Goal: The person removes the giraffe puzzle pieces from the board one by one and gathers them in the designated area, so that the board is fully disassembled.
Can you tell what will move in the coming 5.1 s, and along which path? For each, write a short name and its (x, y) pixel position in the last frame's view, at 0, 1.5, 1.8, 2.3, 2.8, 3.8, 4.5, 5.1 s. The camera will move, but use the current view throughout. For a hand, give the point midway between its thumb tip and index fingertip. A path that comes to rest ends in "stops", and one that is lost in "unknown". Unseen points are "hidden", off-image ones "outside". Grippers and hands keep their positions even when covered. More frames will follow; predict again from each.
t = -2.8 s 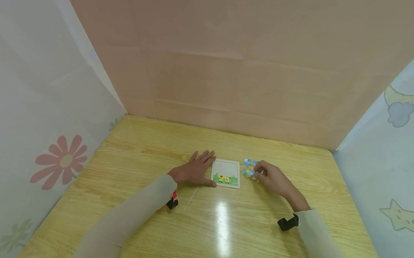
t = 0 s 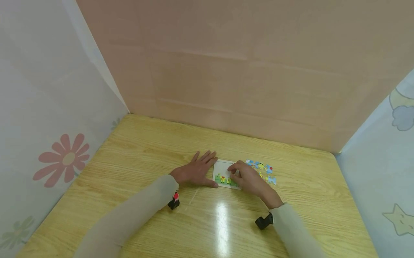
green corner puzzle piece with dark mark: (218, 178) (219, 179) (218, 177) (218, 178) (220, 179) (248, 185) (248, 186) hidden
right hand: (232, 176) (220, 178) (220, 178) (221, 177) (224, 178) (253, 184) (253, 183) (241, 182)

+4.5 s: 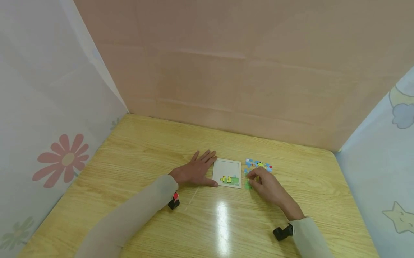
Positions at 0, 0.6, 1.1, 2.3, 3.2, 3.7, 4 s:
yellow giraffe legs puzzle piece: (226, 180) (226, 180) (226, 179) (226, 179) (245, 179) (253, 182) (257, 183)
right hand: (253, 182) (241, 181) (233, 183) (234, 181) (254, 181) (262, 184) (268, 186)

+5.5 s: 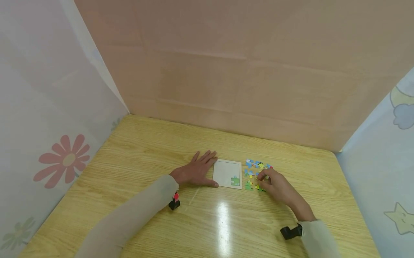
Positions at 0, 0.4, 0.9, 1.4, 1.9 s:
right hand: (262, 184) (247, 183) (236, 185) stops

